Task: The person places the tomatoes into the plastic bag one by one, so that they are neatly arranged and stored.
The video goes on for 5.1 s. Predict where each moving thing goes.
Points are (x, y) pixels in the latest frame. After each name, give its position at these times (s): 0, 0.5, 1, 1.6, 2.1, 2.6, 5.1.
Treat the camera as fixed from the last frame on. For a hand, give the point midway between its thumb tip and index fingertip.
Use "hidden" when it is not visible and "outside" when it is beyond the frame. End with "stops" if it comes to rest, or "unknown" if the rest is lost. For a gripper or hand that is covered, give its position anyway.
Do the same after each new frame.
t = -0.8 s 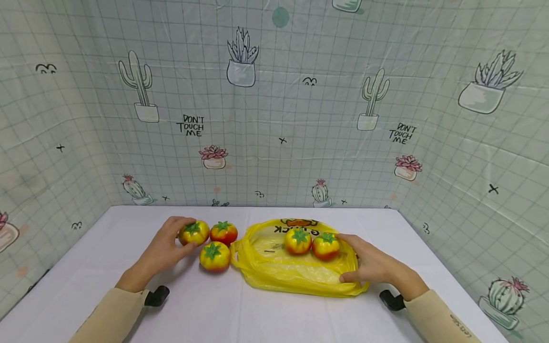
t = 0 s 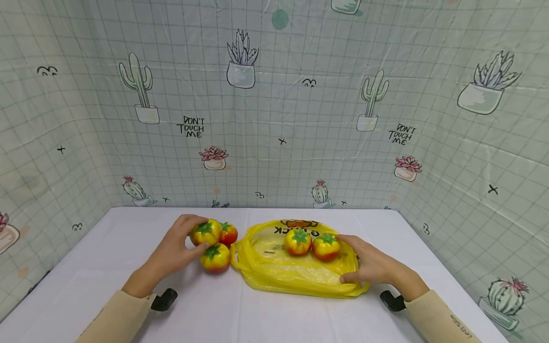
yellow-red toy tomato: (206, 232) (212, 233) (220, 235) (245, 234) (259, 239) (264, 239) (270, 240)
left hand: (212, 232) (218, 232) (225, 235) (249, 234) (263, 238) (270, 238) (273, 237)

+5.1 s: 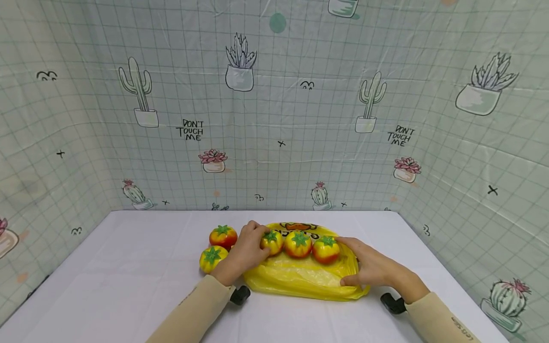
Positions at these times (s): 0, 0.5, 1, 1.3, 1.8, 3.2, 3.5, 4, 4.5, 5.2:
left hand: (273, 240) (272, 239) (275, 240) (272, 245) (257, 251) (228, 253) stops

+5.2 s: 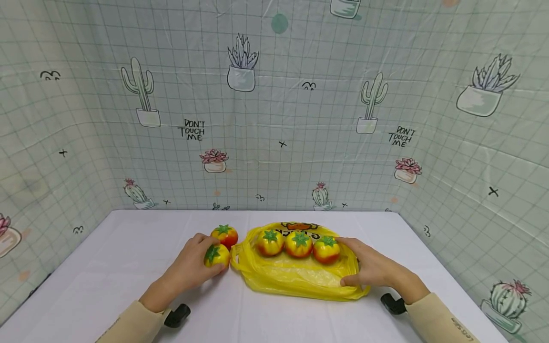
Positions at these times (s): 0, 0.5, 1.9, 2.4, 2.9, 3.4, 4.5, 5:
yellow-red toy tomato: (215, 257) (218, 256) (257, 249) (269, 252) (284, 254) (299, 256) (307, 265) (307, 266)
left hand: (226, 253) (229, 252) (266, 245) (278, 248) (292, 250) (306, 253) (315, 261) (315, 262)

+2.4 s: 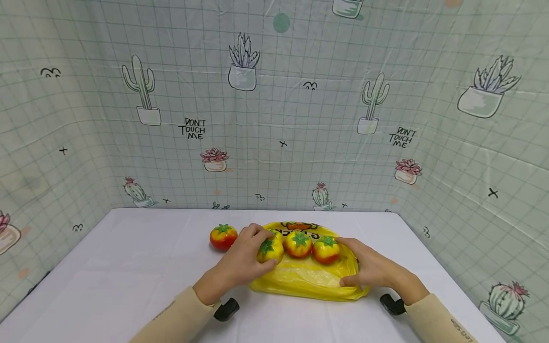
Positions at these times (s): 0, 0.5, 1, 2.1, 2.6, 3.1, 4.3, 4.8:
yellow-red toy tomato: (269, 252) (284, 254) (299, 256) (307, 264) stops
left hand: (278, 248) (292, 250) (306, 253) (315, 261) (315, 262) (315, 262) (315, 263) (312, 259)

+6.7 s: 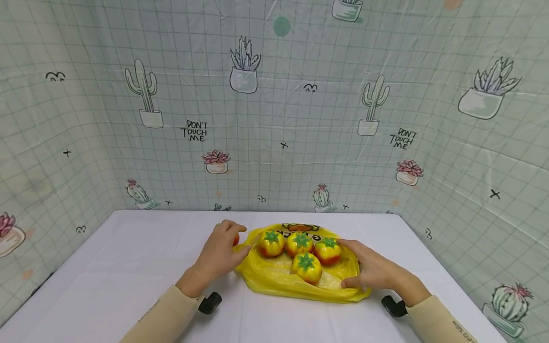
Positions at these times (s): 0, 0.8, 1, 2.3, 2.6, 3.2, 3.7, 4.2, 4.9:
red-yellow toy tomato: (226, 238) (226, 238) (226, 238) (226, 239) (226, 239) (226, 237) (227, 233) (233, 231) (249, 237)
left hand: (250, 238) (236, 233) (235, 232) (232, 233) (232, 234) (231, 232) (233, 229) (239, 227) (255, 233)

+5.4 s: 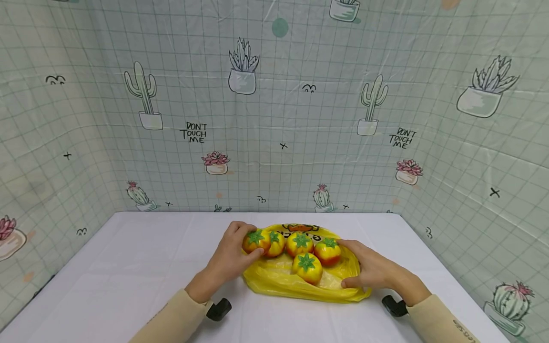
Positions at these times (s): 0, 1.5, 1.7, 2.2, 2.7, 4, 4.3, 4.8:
red-yellow toy tomato: (256, 243) (277, 255) (279, 258) (280, 260) (282, 263) stops
left hand: (263, 239) (283, 252) (285, 254) (286, 255) (287, 258) stops

